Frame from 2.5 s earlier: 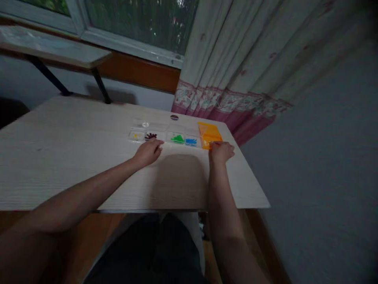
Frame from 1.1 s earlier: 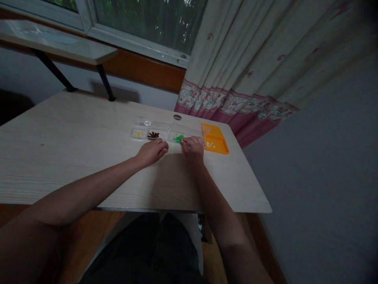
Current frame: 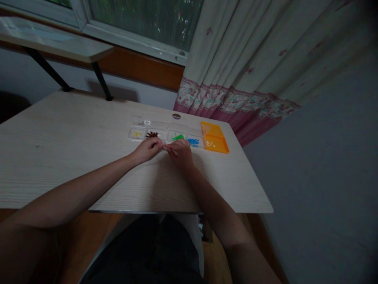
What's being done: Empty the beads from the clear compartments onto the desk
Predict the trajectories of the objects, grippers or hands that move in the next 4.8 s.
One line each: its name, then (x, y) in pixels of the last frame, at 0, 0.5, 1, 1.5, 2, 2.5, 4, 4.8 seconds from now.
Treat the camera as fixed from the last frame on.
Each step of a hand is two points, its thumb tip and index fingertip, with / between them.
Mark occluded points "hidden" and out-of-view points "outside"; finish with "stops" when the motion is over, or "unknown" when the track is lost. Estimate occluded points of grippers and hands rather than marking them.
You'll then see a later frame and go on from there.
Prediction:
left hand: (164, 144)/(161, 149) (164, 145)/(165, 149) (165, 150)/(168, 144) (167, 153)/(170, 149) (166, 149)/(164, 150) (164, 143)/(159, 149) (166, 151)/(169, 145) (165, 151)/(164, 152)
right hand: (165, 148)/(164, 148) (216, 141)/(214, 143) unknown

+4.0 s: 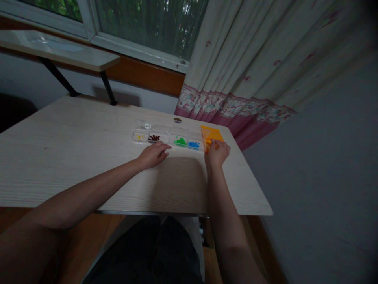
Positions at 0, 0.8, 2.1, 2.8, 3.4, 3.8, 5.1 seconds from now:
left hand: (168, 154)/(171, 148) (166, 154)/(166, 155) (167, 151)/(167, 145) (166, 150)/(167, 145) (166, 154)/(169, 151) (152, 138)/(156, 130) (143, 133)/(145, 130)
right hand: (214, 142)/(211, 141) (178, 145)/(176, 146) (167, 152)/(166, 151) (217, 144)/(215, 144) (218, 143)/(215, 142) (206, 140)/(206, 137) (199, 141)/(198, 139)

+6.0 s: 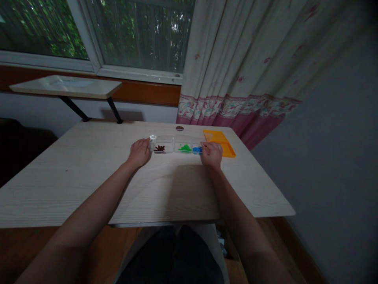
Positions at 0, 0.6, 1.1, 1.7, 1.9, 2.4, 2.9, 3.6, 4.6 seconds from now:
left hand: (148, 148)/(150, 139) (155, 146)/(154, 132) (157, 148)/(154, 131) (160, 149)/(163, 146) stops
right hand: (204, 146)/(202, 144) (202, 145)/(200, 144) (197, 148)/(194, 146) (193, 150)/(191, 148) (193, 149)/(190, 147) (188, 136)/(187, 124) (190, 148)/(184, 139) (188, 155)/(182, 148) (207, 159)/(199, 152)

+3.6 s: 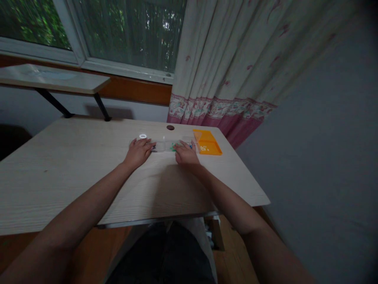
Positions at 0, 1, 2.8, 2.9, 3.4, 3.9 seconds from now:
right hand: (179, 154)/(173, 146) (196, 157)/(189, 150) unknown

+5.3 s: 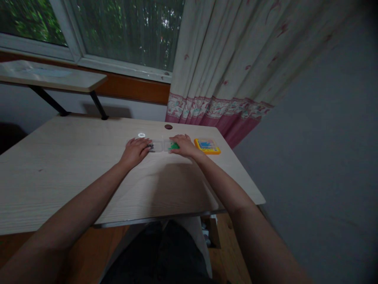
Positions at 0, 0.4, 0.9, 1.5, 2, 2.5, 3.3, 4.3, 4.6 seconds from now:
clear box of green beads: (172, 145) (200, 138) (208, 139) stops
clear box of dark brown beads: (155, 146) (155, 146) (155, 146) (155, 148) (194, 135) (203, 136) hidden (207, 138) (207, 138)
small clear box of yellow beads: hidden hidden hidden (140, 147) (144, 147) (152, 148) (186, 131) (213, 131) (213, 131)
left hand: (149, 149)/(152, 142) (151, 149)/(154, 142) (153, 152)/(156, 145) (144, 155)/(141, 136) (144, 152)/(144, 138) (152, 154)/(151, 139) (154, 154)/(155, 138) (147, 148)/(150, 138) (147, 148)/(149, 138)
right hand: (171, 152)/(170, 138) (202, 141)/(198, 130) (208, 146)/(205, 133) (155, 156)/(153, 142) (198, 139)/(196, 124) (199, 141)/(196, 127) (187, 138)/(183, 125) (210, 149)/(214, 130) (205, 153)/(207, 137)

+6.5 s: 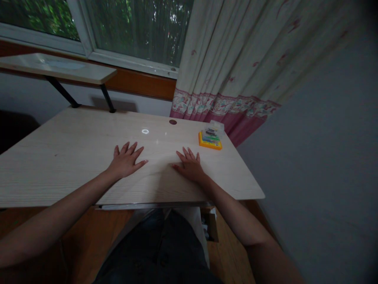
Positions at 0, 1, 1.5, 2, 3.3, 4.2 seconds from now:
orange plastic case: (210, 143) (210, 143) (208, 140) hidden (191, 139) (191, 139)
clear box of blue beads: (210, 140) (210, 140) (209, 139) hidden (190, 136) (190, 136)
clear box of green beads: (211, 137) (211, 137) (211, 136) hidden (192, 133) (192, 133)
clear box of dark brown beads: (211, 133) (211, 133) (211, 131) hidden (190, 128) (190, 128)
small clear box of yellow beads: (217, 126) (217, 126) (217, 125) hidden (188, 118) (115, 129)

